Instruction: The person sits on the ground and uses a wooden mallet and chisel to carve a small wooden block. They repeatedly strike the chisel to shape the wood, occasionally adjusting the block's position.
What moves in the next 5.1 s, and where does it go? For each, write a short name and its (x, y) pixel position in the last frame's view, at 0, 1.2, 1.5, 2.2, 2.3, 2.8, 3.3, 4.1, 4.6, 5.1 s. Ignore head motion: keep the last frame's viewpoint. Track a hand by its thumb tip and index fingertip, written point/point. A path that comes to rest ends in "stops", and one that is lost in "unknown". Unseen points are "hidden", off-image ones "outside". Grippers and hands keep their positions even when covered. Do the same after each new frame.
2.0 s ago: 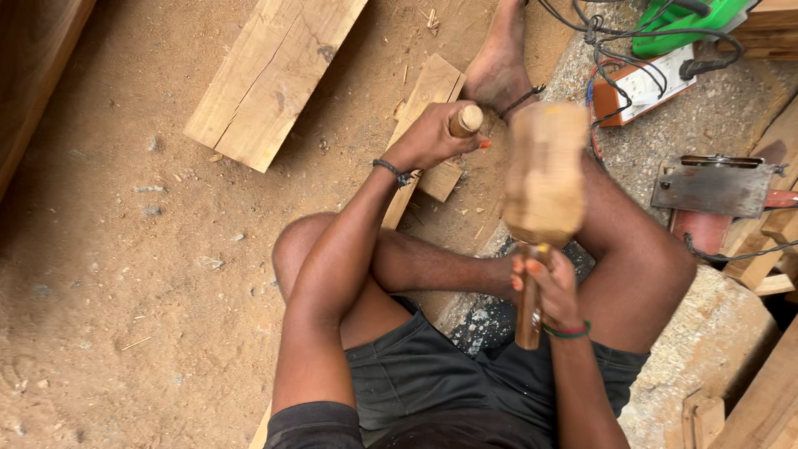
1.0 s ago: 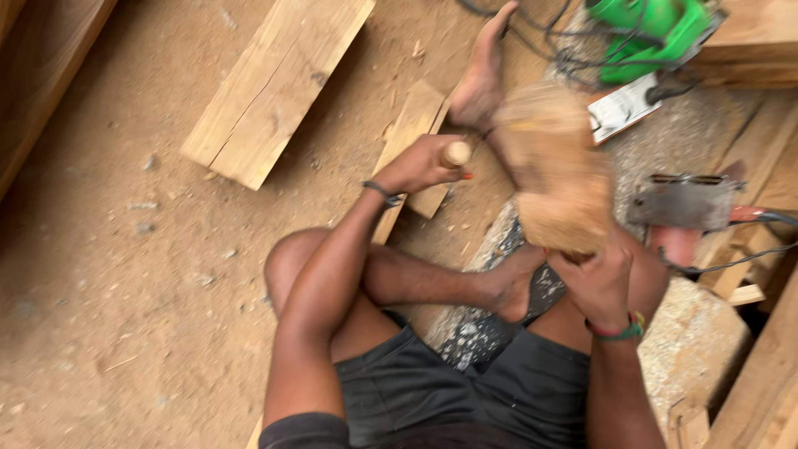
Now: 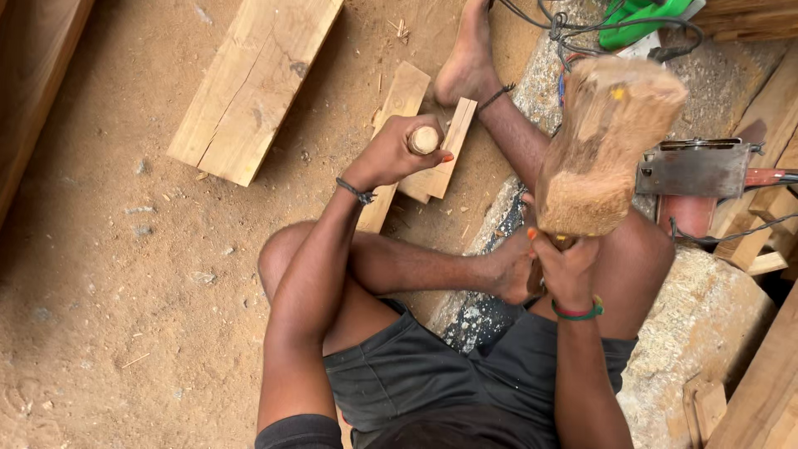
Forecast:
wooden mallet: (605, 156) (562, 182) (569, 182) (539, 183) (540, 183) (539, 181) (526, 183) (546, 178) (525, 177) (665, 169)
wooden-handled chisel: (423, 141) (452, 160) (441, 153) (447, 152) (448, 159) (442, 148) (444, 146) (443, 141) (442, 139) (435, 141)
left hand: (450, 160)/(432, 151) (457, 181)/(451, 163) (455, 175)/(445, 159) (458, 177)/(449, 157) (458, 180)/(450, 159) (456, 166)/(445, 151) (455, 171)/(451, 148) (456, 166)/(452, 145) (454, 162)/(447, 144) (451, 162)/(445, 145)
right hand: (537, 231)/(541, 210) (522, 245)/(532, 243) (525, 246)/(534, 242) (510, 244)/(527, 232) (510, 243)/(526, 235) (513, 242)/(526, 237) (509, 244)/(525, 232) (514, 240)/(526, 236) (503, 240)/(519, 232) (554, 212)/(573, 214)

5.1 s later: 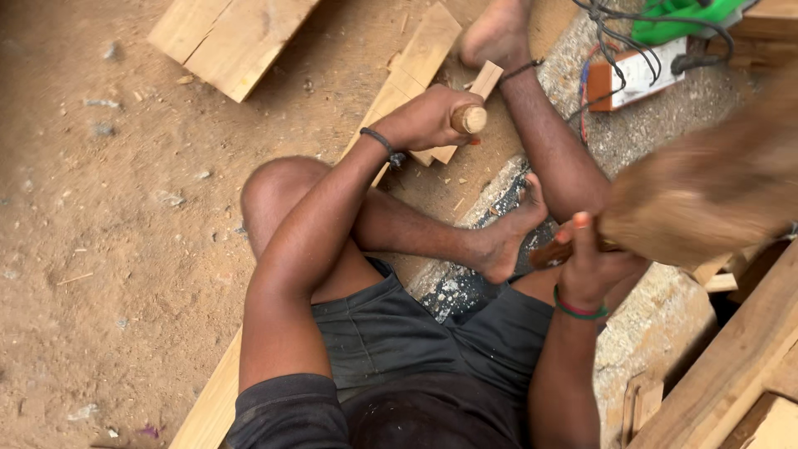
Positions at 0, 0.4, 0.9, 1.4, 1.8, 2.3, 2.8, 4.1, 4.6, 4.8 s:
wooden mallet: (698, 193) (704, 221) (628, 167) (674, 144) (503, 127) (641, 147) (651, 143) (681, 154) (528, 128) (473, 144)
wooden-handled chisel: (468, 120) (474, 122) (468, 123) (463, 119) (452, 119) (450, 120) (443, 110) (448, 99) (436, 113) (430, 112)
left hand: (478, 145)/(476, 127) (481, 148)/(477, 129) (476, 147)/(474, 126) (473, 142)/(464, 123) (471, 140)/(469, 120) (461, 140)/(456, 121) (462, 127)/(450, 111) (463, 131)/(458, 112) (447, 134)/(440, 120) (450, 137)/(460, 122)
right hand: (580, 214)/(596, 219) (606, 211)/(639, 211) (543, 202)/(552, 198) (557, 195)/(583, 195) (524, 182)/(547, 173) (548, 186)/(548, 185) (536, 199)/(545, 191) (550, 199)/(557, 203) (501, 194)/(525, 172) (498, 195)/(522, 169)

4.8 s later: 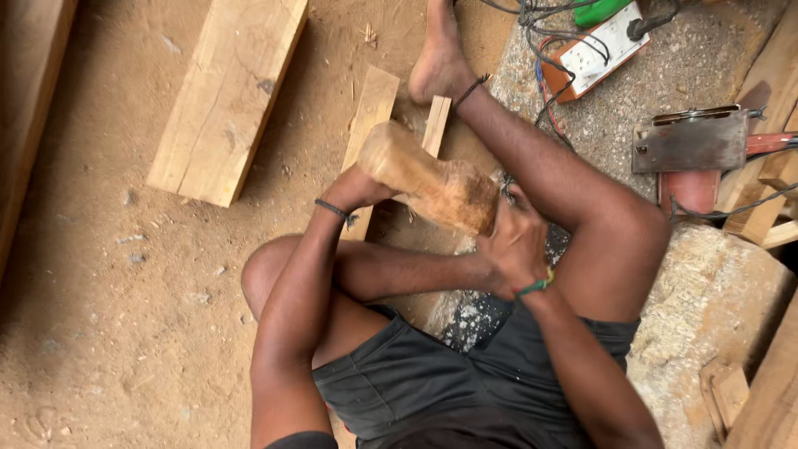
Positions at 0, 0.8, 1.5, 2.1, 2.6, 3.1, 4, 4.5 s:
wooden mallet: (436, 185) (448, 159) (426, 200) (451, 151) stops
wooden-handled chisel: (396, 166) (386, 168) (241, 153) (445, 199) (430, 207) (519, 164) (486, 138) (436, 117)
long narrow wooden plank: (355, 224) (355, 224) (355, 224) (355, 224) (287, 408) (286, 337) (356, 209) (362, 222)
left hand: (415, 184)/(420, 168) (406, 183)/(400, 176) (248, 127)/(236, 128) (389, 275)/(348, 239) (303, 348)/(275, 343) (299, 354)/(268, 329) (317, 382)/(303, 362) (198, 232)/(184, 225)
right hand: (481, 223)/(495, 192) (484, 217)/(507, 193) (482, 240)/(494, 217) (439, 225)/(450, 238) (446, 225)/(465, 232) (503, 187)/(496, 183) (472, 146)/(465, 161) (425, 126)/(415, 143)

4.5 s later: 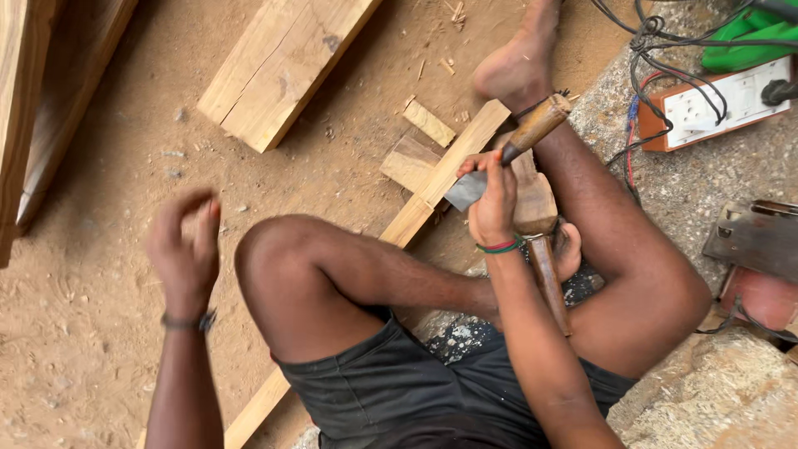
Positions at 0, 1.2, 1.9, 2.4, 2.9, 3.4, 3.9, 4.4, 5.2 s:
wooden mallet: (532, 210) (532, 210) (532, 210) (532, 210) (532, 210) (532, 210) (535, 226) (525, 216) outside
wooden-handled chisel: (511, 147) (476, 122) (476, 146) (474, 150) (476, 150) (469, 141) (442, 196) (465, 194) (450, 200)
left hand: (230, 210)/(219, 198) (495, 136)/(487, 114) (497, 155)/(492, 123) (485, 166)/(483, 138) (488, 167)/(486, 143) (478, 157)/(483, 136) (485, 210)/(457, 197) (496, 203)/(478, 189) (489, 213)/(473, 205)
right hand: (495, 155)/(478, 170) (599, 68)/(587, 51) (445, 59)/(437, 58) (439, 76)/(432, 88) (541, 46)/(523, 52) (556, 123)/(527, 135) (519, 260)/(571, 217) (526, 258)/(553, 238) (686, 371)/(706, 330)

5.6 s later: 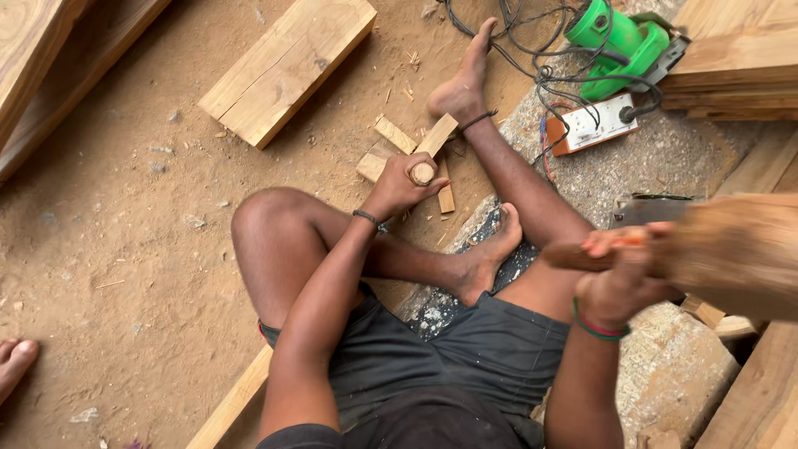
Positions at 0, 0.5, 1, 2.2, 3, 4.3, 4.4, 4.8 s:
wooden mallet: (723, 256) (568, 166) (538, 202) (460, 210) stops
wooden-handled chisel: (421, 175) (425, 173) (388, 148) (408, 161) (460, 218) (439, 224) (428, 230) (387, 232)
long narrow wooden plank: (257, 372) (257, 372) (257, 372) (257, 372) (372, 205) (246, 345) stops
left hand: (450, 179)/(434, 172) (440, 179)/(431, 172) (415, 143)/(401, 143) (442, 162)/(427, 155) (212, 397)/(179, 380) (209, 363)/(170, 344) (245, 311)/(210, 285) (408, 243)/(410, 230)
right hand: (641, 234)/(665, 223) (530, 210)/(546, 203) (498, 260)/(503, 265) (431, 233)/(441, 195) (443, 229)/(434, 233) (414, 247)/(411, 230) (410, 257)/(403, 244) (407, 268)/(397, 230)

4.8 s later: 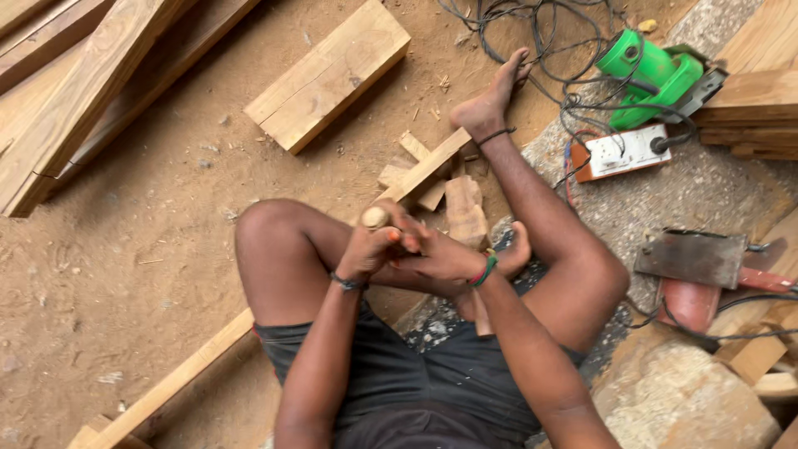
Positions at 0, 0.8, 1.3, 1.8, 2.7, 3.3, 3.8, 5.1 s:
wooden mallet: (466, 218) (461, 220) (470, 210) (508, 213) (544, 223) (567, 230) (571, 227) (553, 221)
wooden-handled chisel: (377, 221) (354, 184) (366, 193) (358, 206) (331, 170) (338, 184) (383, 180) (364, 175)
left hand: (393, 233)/(400, 224) (378, 172)/(366, 174) (393, 195)/(377, 167) (387, 222)/(380, 193) (356, 160)/(339, 158) (374, 180)/(362, 176) (411, 186)/(395, 180) (396, 174)/(380, 173)
right hand: (395, 262)/(392, 225) (448, 280)/(480, 256) (471, 285)/(478, 262) (478, 281)/(479, 278) (504, 287)/(508, 280) (507, 289)/(515, 280) (508, 286)/(516, 279) (496, 275)/(505, 273)

